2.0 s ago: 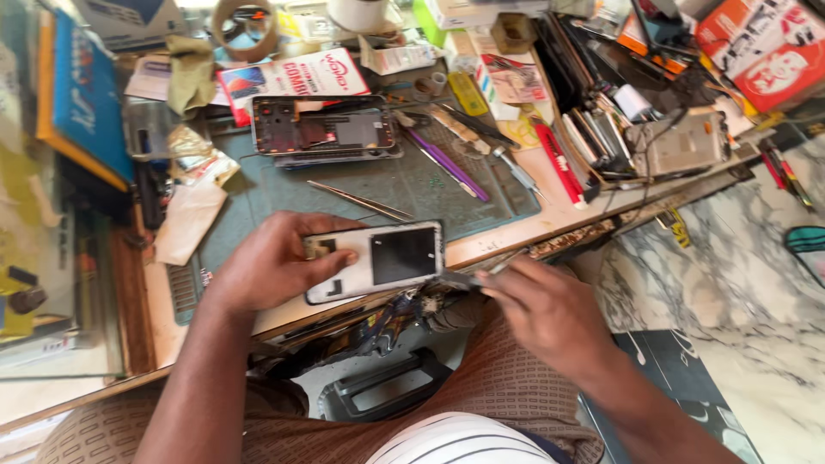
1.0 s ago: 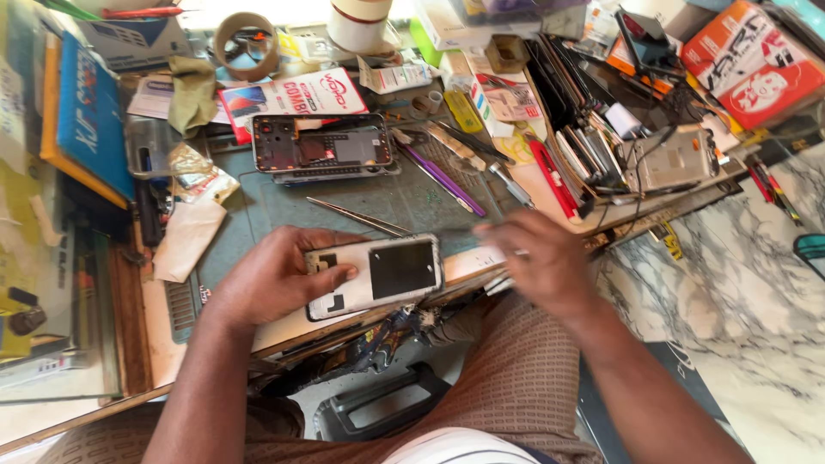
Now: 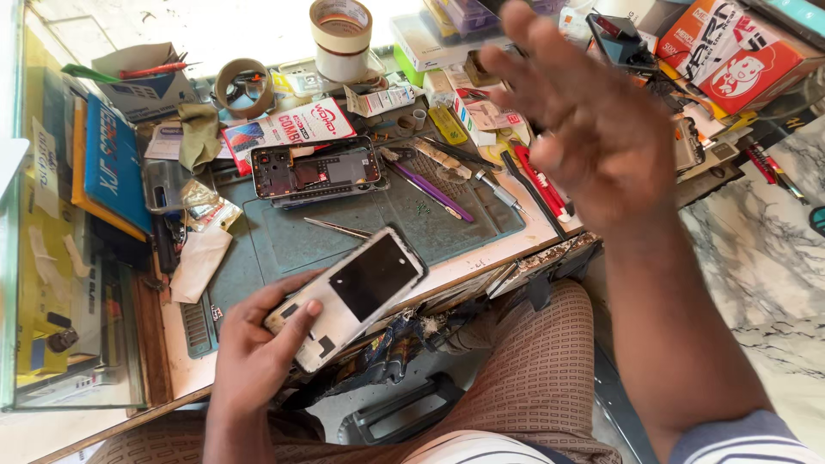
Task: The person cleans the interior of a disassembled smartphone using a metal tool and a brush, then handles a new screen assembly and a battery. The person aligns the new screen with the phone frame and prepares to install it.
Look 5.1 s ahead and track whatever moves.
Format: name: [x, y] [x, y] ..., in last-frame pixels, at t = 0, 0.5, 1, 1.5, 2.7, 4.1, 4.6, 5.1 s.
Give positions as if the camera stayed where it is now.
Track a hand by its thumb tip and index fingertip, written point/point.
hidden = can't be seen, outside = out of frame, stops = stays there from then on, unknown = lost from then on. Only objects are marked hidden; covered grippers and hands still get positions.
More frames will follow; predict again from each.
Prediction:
silver phone frame with black panel: [348, 296] [264, 273] [391, 349] [399, 351] [377, 378] [371, 369] [385, 377] [393, 372]
metal tweezers: [340, 229] [343, 252] [462, 243] [451, 261] [439, 296] [477, 313] [478, 285] [420, 293]
left hand: [315, 311]/[317, 283] [283, 320]/[249, 285] [392, 377]/[402, 335] [403, 367]/[392, 315] [330, 379]/[388, 337] [307, 380]/[380, 334] [334, 369]/[395, 335] [347, 364]/[395, 327]
right hand: [527, 154]/[520, 80] [364, 262]/[365, 250] [453, 259]/[453, 243] [430, 270]/[437, 257] [420, 303]/[423, 293] [462, 306]/[451, 303] [523, 257]/[470, 288] [414, 295]/[408, 284]

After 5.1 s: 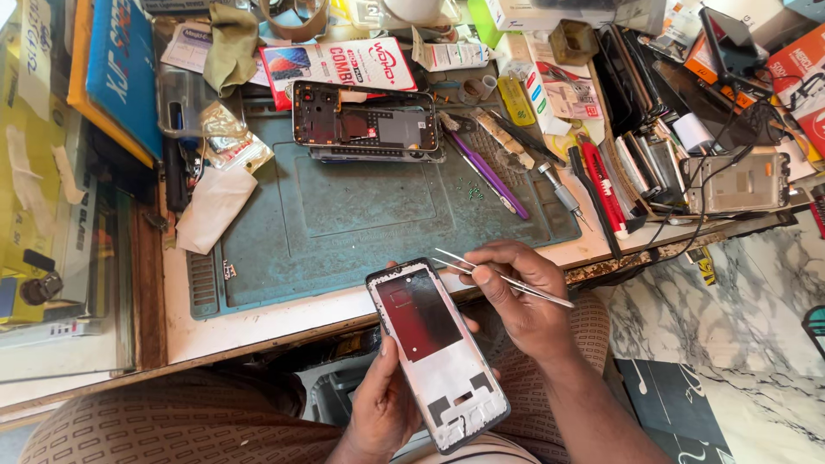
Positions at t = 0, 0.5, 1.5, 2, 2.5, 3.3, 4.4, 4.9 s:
silver phone frame with black panel: [436, 354] [429, 361] [428, 357] [429, 356] [426, 352] [423, 351] [406, 368] [405, 365]
metal tweezers: [505, 280] [506, 290] [503, 289] [512, 286] [499, 284] [511, 289] [550, 301] [533, 301]
left hand: [385, 335]/[442, 303] [378, 333]/[445, 315] [384, 333]/[445, 317] [383, 334]/[446, 319] [382, 332]/[443, 313] [378, 331]/[442, 315] [363, 335]/[408, 279] [367, 327]/[410, 271]
right hand: [478, 274]/[471, 259] [469, 281]/[470, 274] [466, 280]/[465, 273] [481, 274]/[478, 270] [468, 277]/[466, 269] [482, 292]/[479, 281] [519, 286]/[501, 269] [517, 300]/[490, 260]

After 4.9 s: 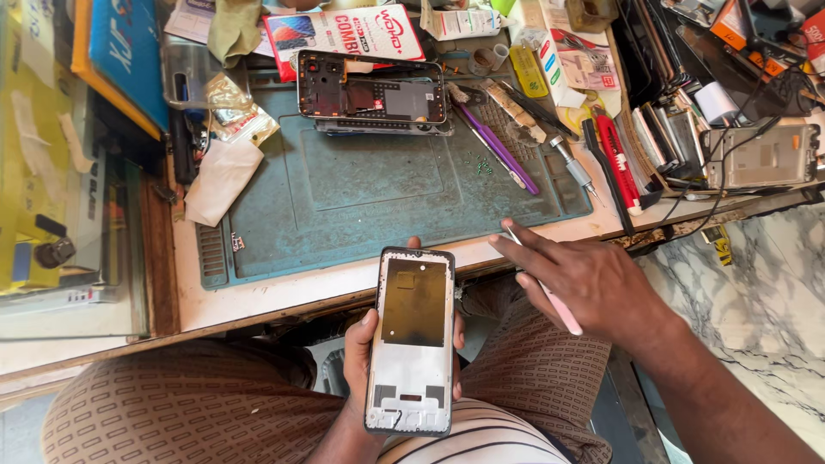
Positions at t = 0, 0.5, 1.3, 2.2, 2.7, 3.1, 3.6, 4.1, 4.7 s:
silver phone frame with black panel: [411, 342] [420, 341] [421, 350] [415, 348] [405, 348] [407, 348] [420, 338] [411, 334] [412, 325]
metal tweezers: [544, 282] [554, 276] [513, 274] [488, 271] [477, 297] [454, 352] [434, 448] [502, 439] [518, 380]
left hand: [373, 303]/[418, 248] [381, 307]/[424, 252] [388, 302]/[459, 299] [384, 301]/[458, 308] [379, 295]/[448, 306] [367, 292]/[437, 288] [385, 302]/[439, 284] [382, 289]/[447, 308] [378, 291]/[438, 308]
right hand: [527, 281]/[500, 239] [511, 263]/[496, 244] [465, 269]/[463, 258] [443, 270]/[442, 253] [430, 293]/[430, 274] [402, 349]/[398, 330] [372, 454]/[367, 434] [446, 462]/[440, 444] [461, 377]/[475, 365]

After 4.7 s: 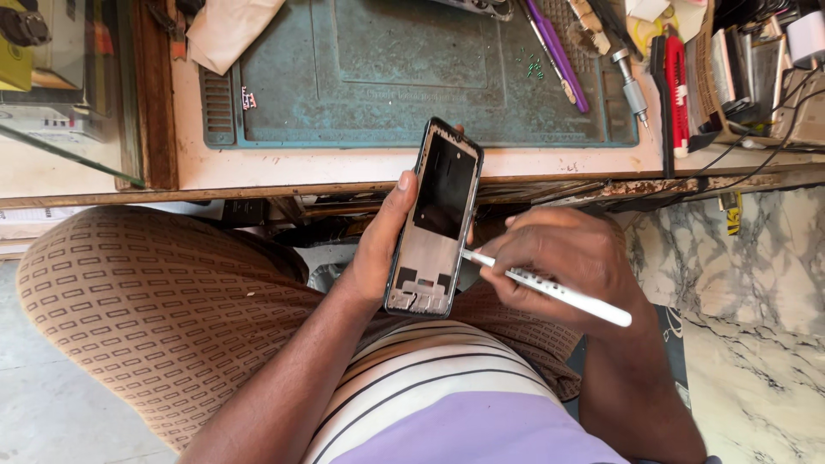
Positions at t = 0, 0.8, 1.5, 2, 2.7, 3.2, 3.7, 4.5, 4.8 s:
silver phone frame with black panel: [434, 219] [439, 224] [426, 232] [423, 226] [402, 225] [405, 221] [411, 226] [420, 224] [428, 230]
metal tweezers: [545, 286] [610, 177] [700, 181] [670, 40] [677, 33] stops
purple toothbrush: [558, 50] [558, 50] [558, 50] [558, 50] [558, 50] [556, 38] outside [538, 147] [539, 147]
left hand: [404, 175]/[465, 207] [404, 173]/[477, 191] [370, 179]/[460, 166] [386, 206]/[446, 131] [359, 193]/[374, 98] [344, 174]/[414, 132] [352, 172]/[417, 122] [375, 203]/[445, 181] [386, 213]/[457, 193]
right hand: [486, 275]/[504, 264] [549, 160]/[565, 150] [620, 164]/[627, 153] [643, 79]/[651, 114] [665, 2]/outside [567, 36]/[571, 8] [633, 14]/outside [529, 151]/[532, 146] [525, 148]/[532, 143]

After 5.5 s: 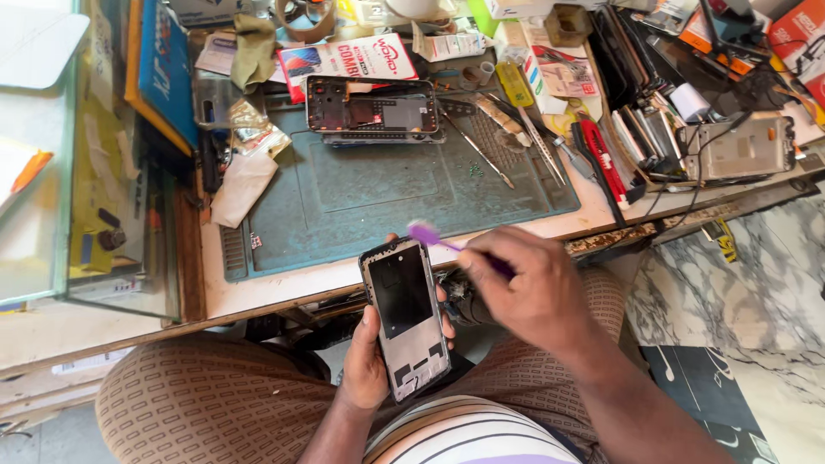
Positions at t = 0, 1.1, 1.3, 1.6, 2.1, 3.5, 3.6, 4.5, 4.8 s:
silver phone frame with black panel: [405, 318] [405, 319] [405, 323] [407, 321] [405, 319] [418, 322] [417, 322] [426, 324] [426, 324]
purple toothbrush: [467, 253] [470, 252] [452, 257] [462, 252] [462, 260] [472, 262] [485, 240] [502, 257] [505, 255]
left hand: [363, 308]/[428, 288] [361, 308]/[419, 282] [363, 305]/[434, 288] [364, 308]/[414, 272] [363, 308]/[430, 287] [375, 299]/[448, 300] [374, 298]/[453, 302] [386, 296]/[446, 290] [392, 300]/[431, 276]
right hand: [456, 259]/[463, 255] [462, 254]/[467, 249] [452, 262]/[458, 259] [463, 259]/[468, 253] [459, 267]/[463, 262] [477, 259]/[482, 255] [484, 247]/[488, 245] [493, 260]/[501, 257] [500, 259]/[511, 255]

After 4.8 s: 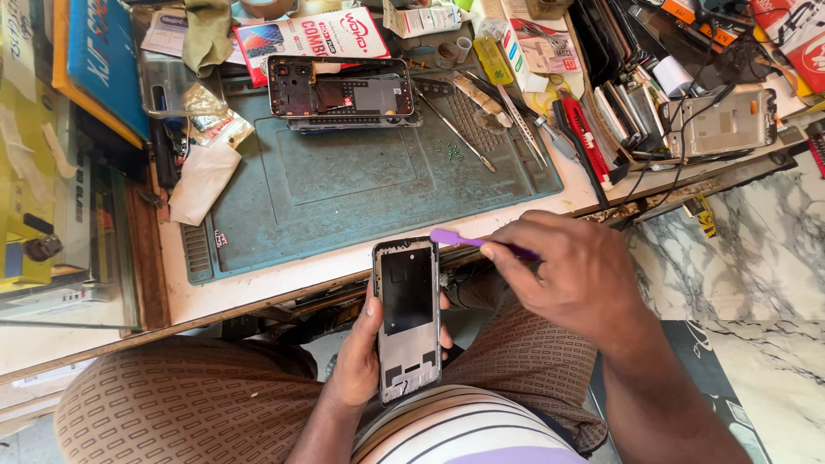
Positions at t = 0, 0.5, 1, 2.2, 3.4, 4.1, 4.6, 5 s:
silver phone frame with black panel: [407, 318] [406, 318] [406, 319] [402, 313] [395, 306] [393, 308] [386, 290] [366, 264]
purple toothbrush: [490, 245] [478, 245] [476, 242] [463, 246] [460, 248] [468, 242] [474, 312] [475, 286]
left hand: [371, 295]/[412, 267] [366, 295]/[414, 268] [365, 293]/[417, 269] [359, 297]/[421, 281] [350, 292]/[409, 267] [353, 291]/[395, 250] [340, 274]/[395, 243] [312, 254]/[379, 219]
right hand: [484, 249]/[496, 244] [474, 251]/[489, 247] [474, 250]/[484, 245] [456, 251]/[461, 246] [452, 253]/[458, 254] [471, 248]/[482, 240] [474, 322]/[480, 312] [478, 295]/[482, 287]

